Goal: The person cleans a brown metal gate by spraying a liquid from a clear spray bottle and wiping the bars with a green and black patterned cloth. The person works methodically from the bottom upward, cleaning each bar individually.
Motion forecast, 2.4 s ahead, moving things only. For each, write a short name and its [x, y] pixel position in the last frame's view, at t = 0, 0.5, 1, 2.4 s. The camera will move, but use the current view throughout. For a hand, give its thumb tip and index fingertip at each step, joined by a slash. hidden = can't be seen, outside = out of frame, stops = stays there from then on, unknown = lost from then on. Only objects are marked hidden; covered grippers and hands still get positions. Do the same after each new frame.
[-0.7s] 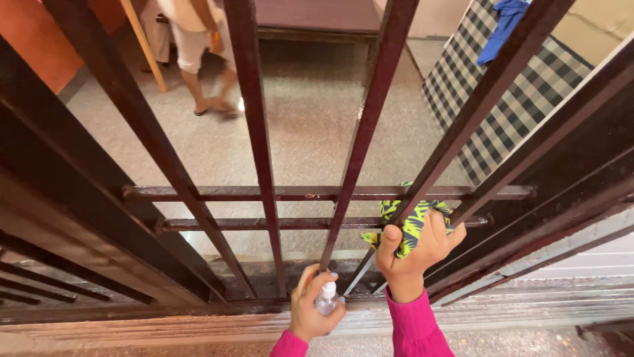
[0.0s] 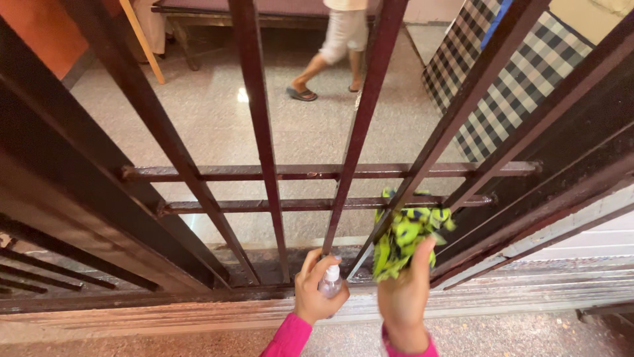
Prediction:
green and black patterned cloth: [406, 238] [407, 234] [432, 271] [370, 257]
right hand: [432, 246]/[406, 223] [434, 232]/[414, 215] [378, 280]/[377, 260] [404, 250]/[371, 234]

